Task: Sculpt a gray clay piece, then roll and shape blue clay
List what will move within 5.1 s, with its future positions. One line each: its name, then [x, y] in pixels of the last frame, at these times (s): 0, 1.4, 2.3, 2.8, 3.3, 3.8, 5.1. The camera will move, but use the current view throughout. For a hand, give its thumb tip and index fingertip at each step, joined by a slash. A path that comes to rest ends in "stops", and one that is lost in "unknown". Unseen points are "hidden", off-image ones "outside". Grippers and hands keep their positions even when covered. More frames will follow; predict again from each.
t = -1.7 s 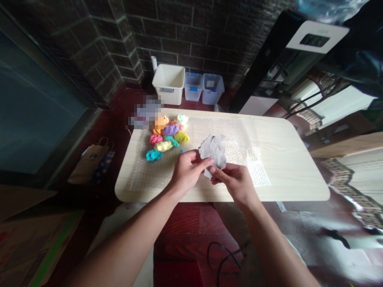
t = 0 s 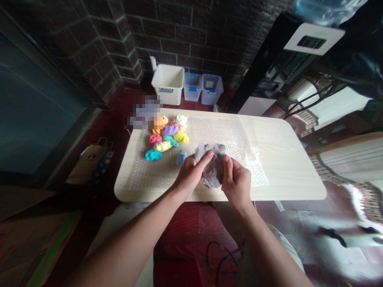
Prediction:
gray clay piece: [212, 164] [208, 148] [199, 148] [198, 153] [209, 151] [199, 148] [204, 161]
left hand: [211, 153]/[214, 162] [218, 163]/[207, 167] [199, 149]/[199, 150] [193, 144]/[192, 142] [205, 149]/[203, 144] [198, 145]/[196, 139] [207, 157]/[204, 152]
right hand: [225, 156]/[225, 175] [222, 140]/[220, 160] [202, 151]/[202, 153] [201, 160]/[205, 164] [223, 152]/[225, 149] [225, 174]/[223, 165] [229, 175]/[228, 168]

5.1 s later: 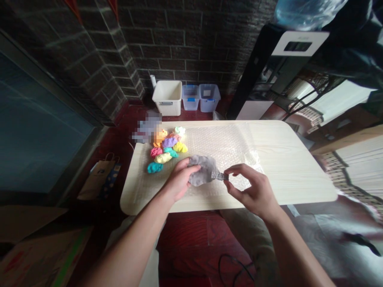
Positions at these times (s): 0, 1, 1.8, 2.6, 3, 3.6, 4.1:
gray clay piece: [202, 170] [211, 176] [213, 176] [213, 177] [212, 178] [214, 175] [216, 181]
left hand: [204, 165]/[202, 161] [212, 173]/[211, 168] [218, 176]/[215, 170] [217, 177]/[212, 169] [218, 178]/[215, 172] [218, 176]/[216, 171] [219, 179]/[213, 179]
right hand: [227, 182]/[225, 175] [223, 171]/[218, 167] [219, 178]/[221, 173] [218, 177]/[223, 176] [218, 177]/[218, 175] [219, 176]/[220, 176] [218, 179]/[217, 175]

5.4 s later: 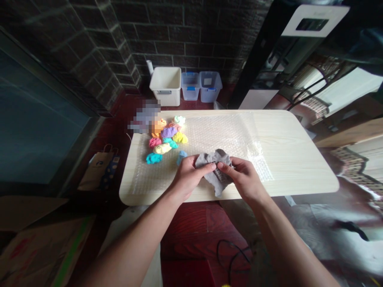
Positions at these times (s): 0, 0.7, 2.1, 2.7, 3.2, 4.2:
gray clay piece: [215, 170] [213, 164] [216, 165] [209, 158] [213, 159] [213, 186]
small dark metal spring: [215, 164] [213, 163] [217, 163] [211, 158] [213, 160] [211, 182]
left hand: [217, 165]/[215, 162] [215, 159]/[213, 156] [218, 161]/[215, 157] [211, 155]/[206, 151] [211, 157]/[208, 153] [214, 163]/[212, 167]
right hand: [218, 166]/[219, 169] [215, 171]/[215, 169] [221, 164]/[226, 172] [224, 164]/[222, 166] [225, 171]/[222, 166] [220, 167]/[219, 161]

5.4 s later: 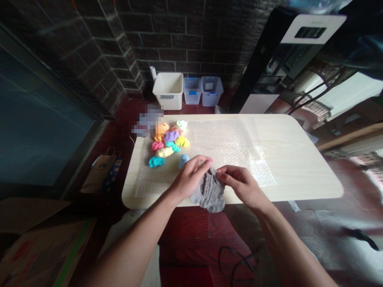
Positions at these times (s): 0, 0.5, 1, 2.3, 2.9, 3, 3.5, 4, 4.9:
gray clay piece: [209, 191] [212, 194] [215, 163] [220, 156] [218, 155] [218, 155] [215, 157] [215, 156] [221, 185]
small dark metal spring: [208, 187] [213, 182] [215, 161] [220, 157] [218, 157] [218, 156] [216, 159] [215, 158] [221, 183]
left hand: [211, 161]/[213, 163] [219, 187]/[220, 163] [212, 167]/[203, 154] [212, 161]/[210, 160] [210, 160]/[207, 158] [209, 157]/[210, 158] [208, 156]/[208, 159] [213, 162]/[212, 159] [218, 177]/[219, 177]
right hand: [216, 173]/[216, 180] [219, 173]/[219, 181] [231, 159]/[230, 165] [228, 165]/[229, 164] [225, 166]/[225, 164] [226, 165]/[225, 162] [223, 166]/[224, 165] [222, 167]/[225, 170] [222, 172]/[220, 168]

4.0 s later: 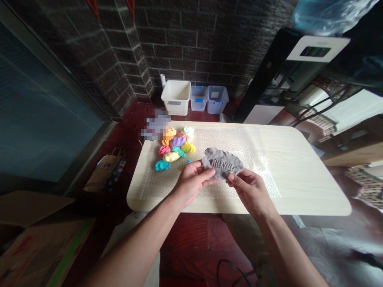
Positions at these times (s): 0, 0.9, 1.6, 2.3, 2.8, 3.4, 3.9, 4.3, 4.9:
gray clay piece: [221, 164] [225, 193] [222, 196] [223, 191] [218, 175] [222, 186] [221, 187] [222, 189] [221, 193]
small dark metal spring: [221, 166] [225, 191] [224, 193] [222, 190] [218, 176] [222, 182] [221, 182] [222, 184] [221, 188]
left hand: [219, 170]/[217, 166] [223, 185]/[224, 185] [222, 174]/[221, 180] [222, 175]/[221, 179] [215, 166]/[213, 167] [220, 174]/[220, 172] [218, 170]/[219, 173] [221, 177]/[222, 173] [223, 181]/[222, 182]
right hand: [228, 175]/[230, 178] [227, 180]/[225, 176] [227, 183]/[219, 178] [225, 179]/[222, 179] [228, 175]/[224, 176] [233, 176]/[228, 169] [234, 175]/[227, 172] [230, 175]/[226, 176] [225, 180]/[222, 182]

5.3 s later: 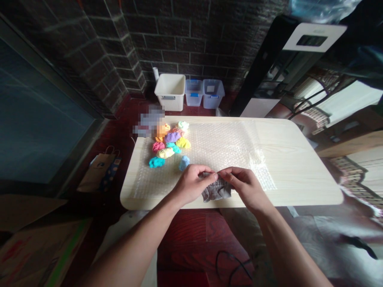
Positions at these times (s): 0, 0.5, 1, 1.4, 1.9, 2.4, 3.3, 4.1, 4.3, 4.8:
gray clay piece: [216, 189] [219, 181] [217, 186] [214, 179] [216, 189] [213, 190] [214, 190] [224, 180] [222, 193] [220, 190]
small dark metal spring: [217, 185] [217, 177] [214, 182] [211, 179] [211, 189] [210, 188] [210, 187] [226, 179] [225, 192] [222, 188]
left hand: [219, 176]/[218, 179] [218, 169]/[217, 172] [221, 176]/[219, 180] [218, 169]/[216, 174] [221, 177]/[211, 185] [219, 171]/[213, 182] [218, 172]/[216, 178] [219, 175]/[220, 173] [220, 181]/[220, 167] [218, 176]/[218, 173]
right hand: [220, 174]/[217, 177] [228, 166]/[224, 171] [228, 164]/[220, 164] [221, 173]/[218, 169] [222, 173]/[219, 168] [226, 177]/[215, 175] [219, 174]/[218, 181] [238, 163]/[229, 165] [222, 178]/[217, 179] [224, 176]/[218, 172]

